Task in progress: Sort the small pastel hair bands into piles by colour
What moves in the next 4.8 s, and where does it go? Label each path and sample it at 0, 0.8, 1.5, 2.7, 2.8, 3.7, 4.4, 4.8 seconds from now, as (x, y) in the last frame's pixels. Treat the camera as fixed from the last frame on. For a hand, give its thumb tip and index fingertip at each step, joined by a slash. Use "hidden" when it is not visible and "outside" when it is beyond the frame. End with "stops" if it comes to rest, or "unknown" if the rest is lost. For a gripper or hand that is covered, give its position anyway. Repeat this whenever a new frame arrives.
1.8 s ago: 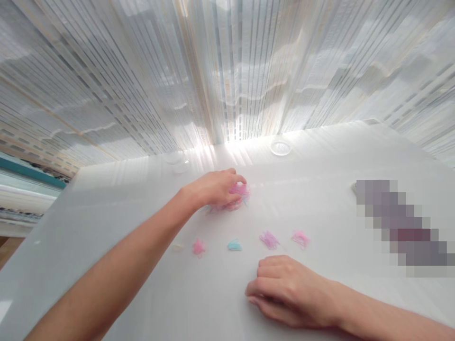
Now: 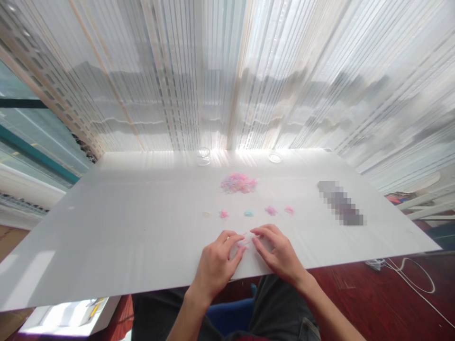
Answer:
purple hair band: hidden hidden (247, 233) (250, 230) (258, 223) (272, 210) hidden hidden
left hand: (241, 247)/(244, 239) (234, 242)/(236, 237) (242, 235)/(243, 233) (242, 236)/(243, 231) (241, 236)/(243, 230) (240, 235)/(244, 235) (237, 246)/(239, 243) (238, 245)/(240, 242)
right hand: (255, 238)/(250, 234) (252, 240)/(245, 234) (252, 234)/(248, 234) (256, 231)/(254, 234) (265, 225)/(262, 227) (275, 211)/(273, 210) (250, 243)/(245, 241) (250, 241)/(247, 242)

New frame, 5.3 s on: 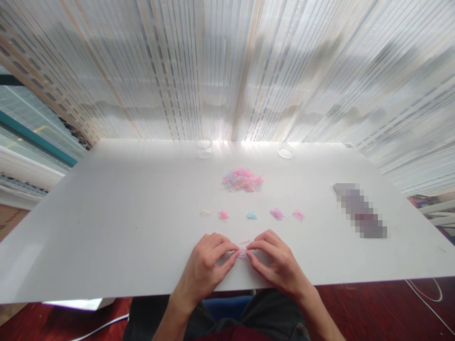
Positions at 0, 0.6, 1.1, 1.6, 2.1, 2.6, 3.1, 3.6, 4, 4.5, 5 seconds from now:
pink hair band: hidden hidden hidden (249, 250) (305, 218) (303, 216) (231, 217) (225, 216) hidden hidden hidden
right hand: (250, 252)/(246, 251) (252, 251)/(247, 249) (253, 250)/(250, 251) (253, 250)/(250, 251) (310, 215)/(310, 216) (307, 216)/(307, 217) (237, 217)/(233, 220) (230, 215)/(228, 216) (251, 232)/(246, 233) (249, 253)/(243, 247) (247, 251)/(243, 246)

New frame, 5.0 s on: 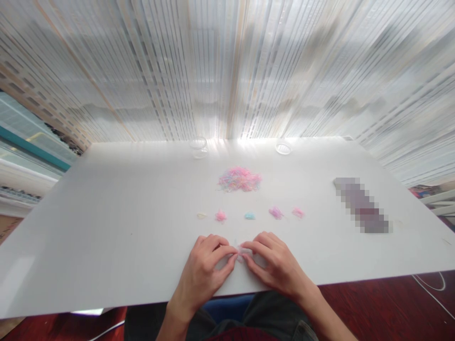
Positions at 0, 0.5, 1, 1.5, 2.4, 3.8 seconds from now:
pink hair band: hidden hidden (236, 249) (216, 217) (216, 214) hidden
left hand: (233, 253)/(238, 254) (235, 257)/(240, 257) (233, 256)/(238, 254) (210, 222)/(213, 219) (211, 219)/(214, 214) (235, 254)/(238, 251)
right hand: (246, 254)/(241, 249) (249, 253)/(243, 251) (250, 252)/(246, 254) (255, 248)/(248, 247) stops

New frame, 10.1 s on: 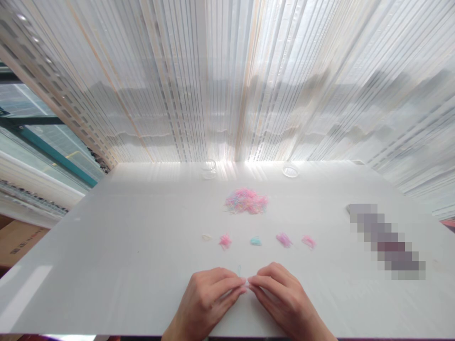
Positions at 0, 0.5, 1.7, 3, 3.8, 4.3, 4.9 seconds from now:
small bunch of pastel hair bands: (247, 285) (246, 287) (246, 285) (245, 281) (246, 275) stops
pale yellow hair band: hidden (244, 282) (206, 238) hidden hidden hidden hidden
left hand: (241, 287)/(247, 286) (239, 286)/(246, 287) (199, 240)/(201, 242) (237, 281)/(240, 280) (231, 275)/(236, 270) (235, 278)/(238, 269) (240, 279)/(243, 267)
right hand: (256, 282)/(248, 283) (258, 283)/(250, 282) (262, 278)/(256, 284) (257, 278)/(253, 283) (260, 268)/(255, 270) (259, 272)/(253, 271) (258, 274)/(252, 274)

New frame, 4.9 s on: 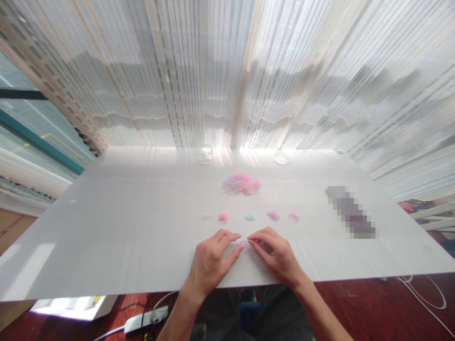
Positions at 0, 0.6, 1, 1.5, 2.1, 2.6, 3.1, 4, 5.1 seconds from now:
pink hair band: hidden hidden hidden hidden hidden hidden (248, 240) (298, 216) (226, 214)
left hand: (239, 244)/(240, 236) (236, 243)/(240, 242) (236, 240)/(239, 240) (235, 241)/(239, 241) (238, 242)/(241, 243) (239, 245)/(241, 238) (239, 244)/(243, 243) (241, 244)/(243, 243) (230, 235)/(233, 238)
right hand: (253, 240)/(248, 240) (255, 238)/(251, 238) (254, 238)/(250, 237) (250, 244)/(248, 239) (253, 243)/(247, 242) (255, 242)/(248, 242) (254, 243)/(248, 244) (303, 219)/(301, 221) (231, 216)/(228, 216)

